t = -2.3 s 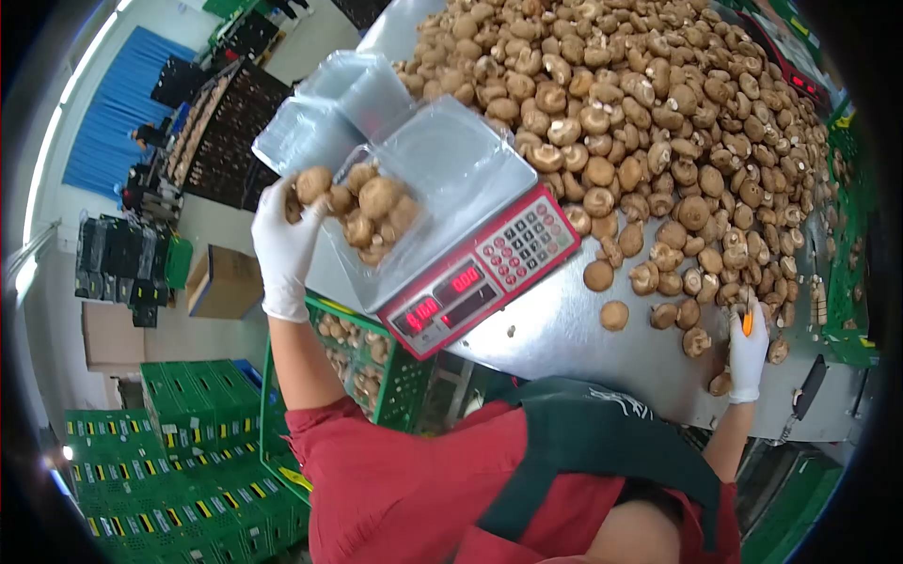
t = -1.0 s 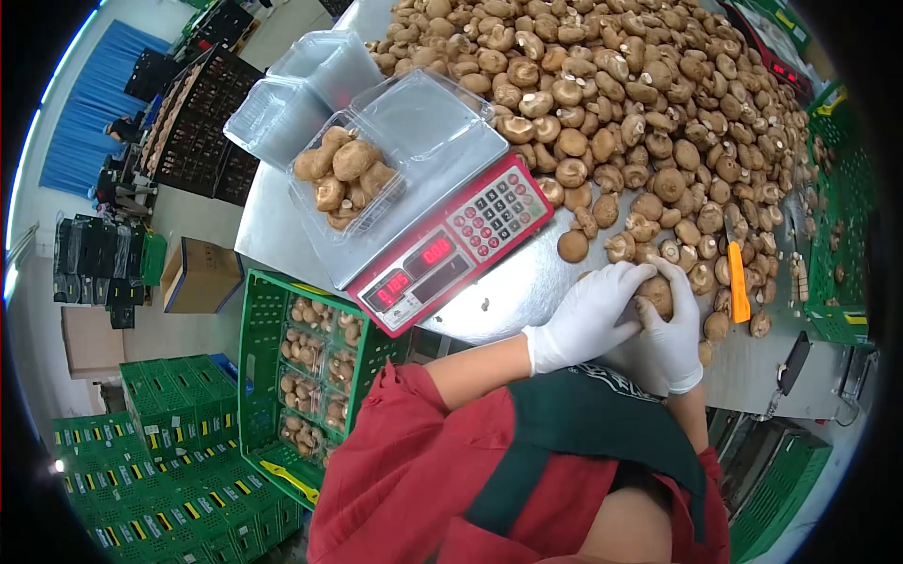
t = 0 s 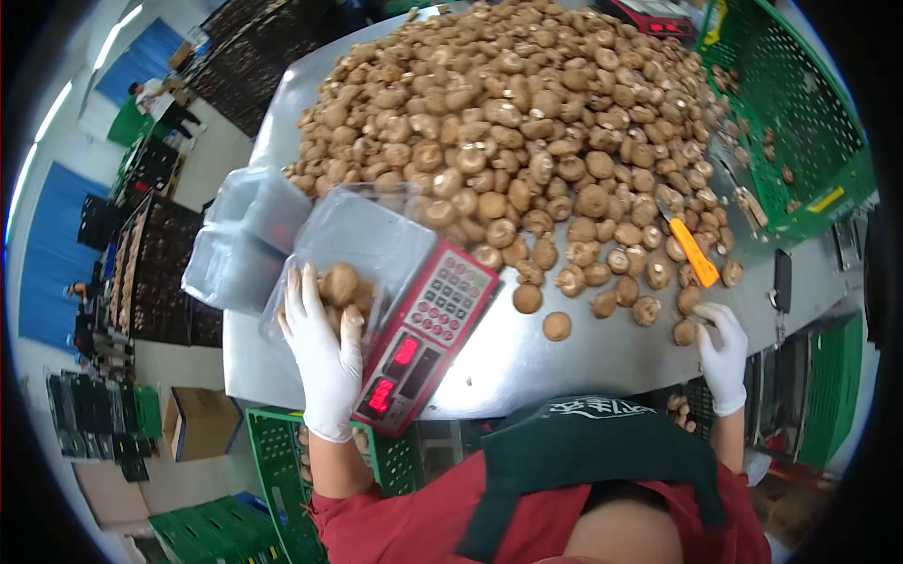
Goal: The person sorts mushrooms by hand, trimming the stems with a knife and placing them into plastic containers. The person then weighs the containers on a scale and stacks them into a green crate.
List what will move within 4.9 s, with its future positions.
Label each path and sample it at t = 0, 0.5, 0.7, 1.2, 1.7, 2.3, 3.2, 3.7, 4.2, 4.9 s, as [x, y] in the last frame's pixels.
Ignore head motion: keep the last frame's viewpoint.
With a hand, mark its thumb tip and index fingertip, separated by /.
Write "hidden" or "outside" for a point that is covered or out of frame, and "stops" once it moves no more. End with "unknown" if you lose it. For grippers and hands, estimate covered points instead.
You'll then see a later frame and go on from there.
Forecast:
clear plastic clamshell container: [333, 296] [329, 303] [320, 300] [327, 309] [339, 306] [356, 312] [366, 456] [306, 449] hidden hidden
left hand: [354, 309]/[308, 267] [310, 233]/[314, 214] [264, 238]/[269, 212] [231, 319]/[254, 301] [303, 345]/[285, 306] [345, 386]/[299, 350] [356, 503]/[339, 471] [274, 466]/[281, 453] [271, 443]/[252, 452] [248, 265]/[222, 248]
right hand: [700, 329]/[700, 313] [349, 363]/[357, 385] [368, 333]/[365, 349] [390, 291]/[393, 310] [395, 269]/[397, 279] [433, 293]/[431, 299] [437, 453]/[434, 456] [516, 391]/[507, 387] [607, 379]/[604, 373] [612, 389]/[611, 380]

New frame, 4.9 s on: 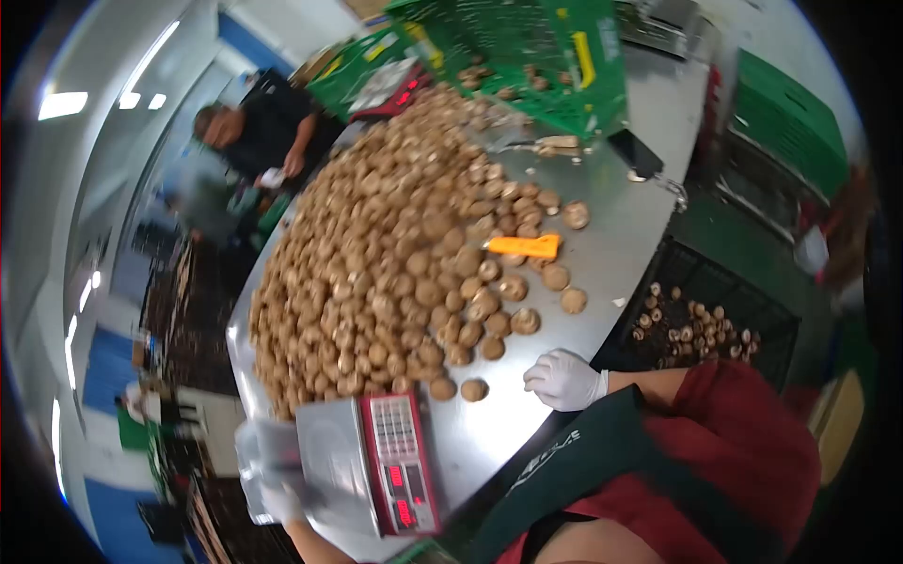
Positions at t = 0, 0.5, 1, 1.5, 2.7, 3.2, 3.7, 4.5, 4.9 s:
orange-handled knife: [516, 247] [516, 247] [516, 247] [526, 245] [517, 243] [483, 257] [505, 277] [510, 326] [555, 256]
clear plastic clamshell container: hidden [487, 126] [332, 257] [330, 460] stops
brown mushroom: hidden hidden hidden hidden [413, 314] [417, 357] [472, 332] [469, 366] [475, 386]
brown mushroom: hidden hidden hidden hidden hidden [470, 263] [466, 296] [467, 337] [474, 360]
left hand: [282, 484]/[259, 482] [340, 449]/[306, 434] [387, 418]/[367, 396] [360, 483]/[351, 469] [389, 321]/[406, 303] [388, 346]/[403, 337] [455, 296]/[447, 279] [439, 336]/[468, 324] [438, 358]/[474, 349]
right hand: [541, 395]/[534, 391] [511, 144]/[494, 129] [391, 288]/[384, 294] [438, 286]/[426, 275] [493, 249]/[481, 238] [468, 268]/[456, 251] [466, 293]/[445, 269] [486, 313]/[476, 310] [528, 258]/[524, 250]

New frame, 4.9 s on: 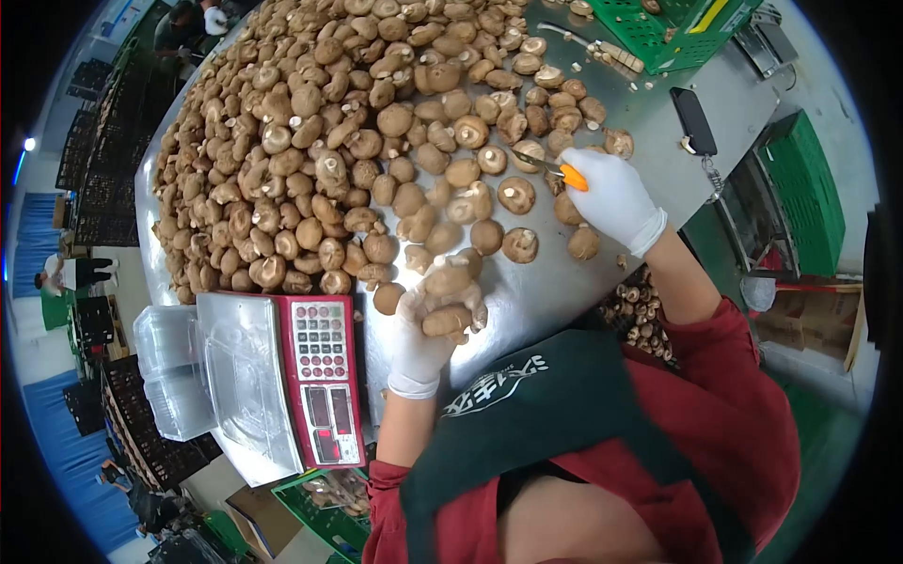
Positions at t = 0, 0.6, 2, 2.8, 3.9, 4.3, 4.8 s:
orange-handled knife: [569, 175] [602, 187] [520, 157] [427, 175] [482, 217] [383, 270] [196, 406]
brown mushroom: [446, 321] [229, 427] [239, 405] stops
brown mushroom: [447, 279] [206, 409] [235, 350] stops
brown mushroom: hidden hidden [350, 212] [383, 288] [378, 293] [352, 332] [231, 417]
brown mushroom: hidden hidden hidden [413, 197] [363, 240] [328, 298] [202, 413]
brown mushroom: hidden hidden hidden hidden [438, 219] [371, 254] [238, 368]
left hand: [411, 283]/[461, 275] [214, 415]/[194, 405] [329, 240]/[335, 190] [385, 277]/[380, 255] [370, 270]/[328, 216] [306, 316]/[319, 288] [202, 417]/[197, 402]
right hand: [569, 179]/[567, 167] [591, 189]/[586, 166] [516, 167]/[503, 150] [427, 201]/[432, 185] [442, 214]/[459, 232] [360, 266]/[368, 270] [229, 399]/[208, 369]

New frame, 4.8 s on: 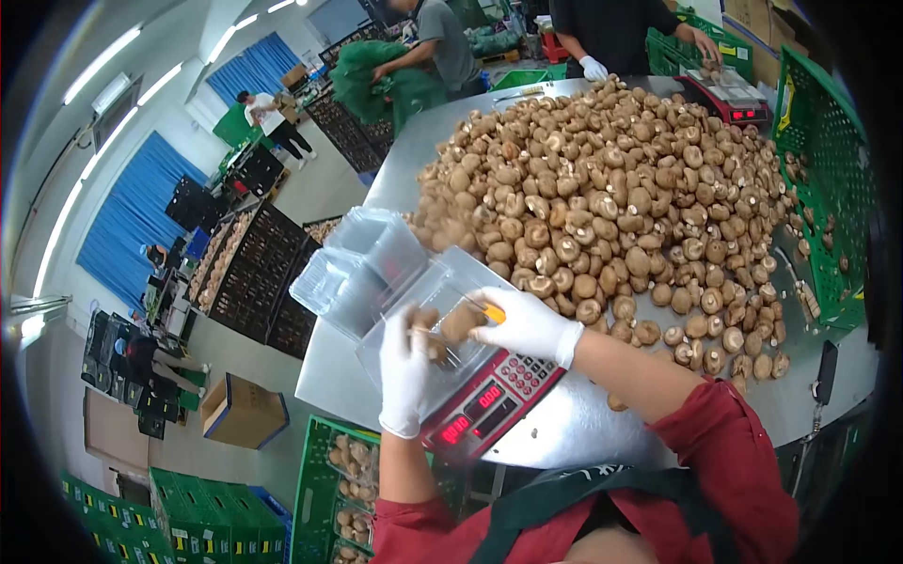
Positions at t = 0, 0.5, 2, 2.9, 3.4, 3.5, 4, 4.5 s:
orange-handled knife: [492, 313] [724, 373] [737, 374] [698, 293] [689, 347] [686, 334] [742, 365] [712, 400]
brown mushroom: [429, 345] [440, 361] [440, 361] [440, 361] [440, 361] [440, 361] hidden hidden
brown mushroom: hidden hidden [658, 327] [635, 347] [635, 351] [622, 350] hidden hidden
brown mushroom: hidden hidden hidden [678, 292] [653, 332] [639, 335] [460, 316] hidden
left hand: [423, 322]/[421, 309] [581, 399]/[589, 375] [643, 321]/[660, 315] [635, 344]/[639, 325] [655, 347]/[652, 324] [644, 352]/[643, 332] [466, 348]/[450, 305] [654, 362]/[672, 341]
right hand: [473, 334]/[468, 300] [716, 368]/[705, 347] [729, 370]/[721, 353] [682, 306]/[680, 287] [675, 319]/[661, 338] [666, 331]/[660, 328] [724, 362]/[723, 349] [703, 402]/[712, 387]

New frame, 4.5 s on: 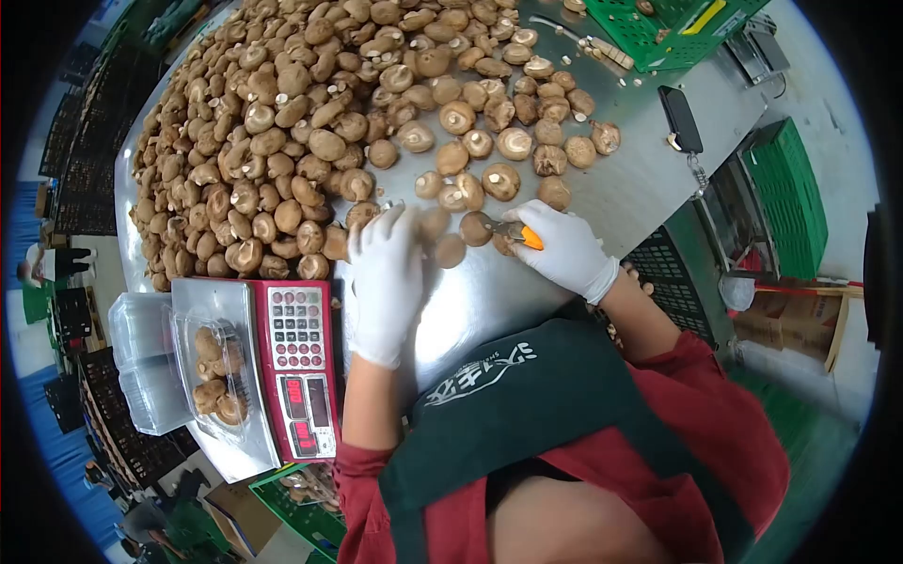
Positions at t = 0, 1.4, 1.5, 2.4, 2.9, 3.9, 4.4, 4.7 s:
orange-handled knife: [526, 235] [559, 182] [543, 184] [503, 208] [443, 250] [483, 184] [584, 193] [579, 181]
brown mushroom: hidden [446, 155] [434, 156] [400, 252] [354, 313] hidden hidden [200, 397]
brown mushroom: hidden hidden hidden [439, 208] [367, 263] [343, 349] [175, 368] [172, 375]
left hand: [411, 245]/[413, 209] [455, 167]/[452, 129] [434, 164]/[429, 134] [433, 247]/[400, 198] [353, 288]/[341, 242] [338, 370]/[335, 328] [173, 376]/[165, 357] [159, 399]/[170, 375]
right hand: [515, 244]/[516, 220] [541, 189]/[545, 168] [527, 193]/[527, 166] [462, 189]/[435, 186] [390, 231]/[397, 251] [471, 183]/[443, 130] [568, 191]/[553, 155] [567, 178]/[553, 145]

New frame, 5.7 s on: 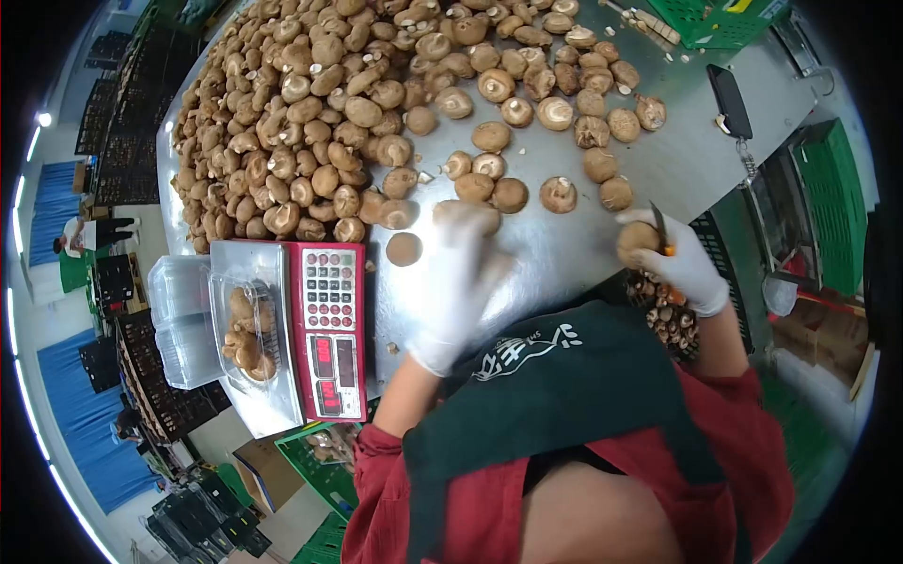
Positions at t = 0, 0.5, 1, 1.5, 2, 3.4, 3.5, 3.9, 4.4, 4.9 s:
orange-handled knife: [667, 250] [658, 229] [667, 223] [656, 215] [649, 183] [617, 208] [608, 215] [664, 195] [636, 131] [630, 44]
brown mushroom: [638, 244] [623, 195] [624, 190] [624, 190] hidden hidden hidden hidden hidden hidden
brown mushroom: hidden hidden hidden [484, 225] [528, 196] [569, 173] [575, 181] [601, 265] [497, 209] hidden
left hand: [506, 258]/[497, 218] [433, 223]/[429, 204] [479, 217]/[465, 176] [460, 228]/[468, 208] [537, 219]/[541, 196] [567, 191]/[555, 160] [578, 202]/[569, 177] [595, 274]/[597, 245] [491, 190]/[505, 200] [563, 114]/[568, 88]
right hand: [634, 259]/[621, 224] [635, 226]/[631, 200] [646, 223]/[644, 200] [639, 215]/[639, 189] [630, 187]/[636, 156] [613, 211]/[605, 183] [603, 222]/[598, 196] [659, 191]/[661, 180] [626, 136]/[627, 118] [641, 49]/[615, 19]

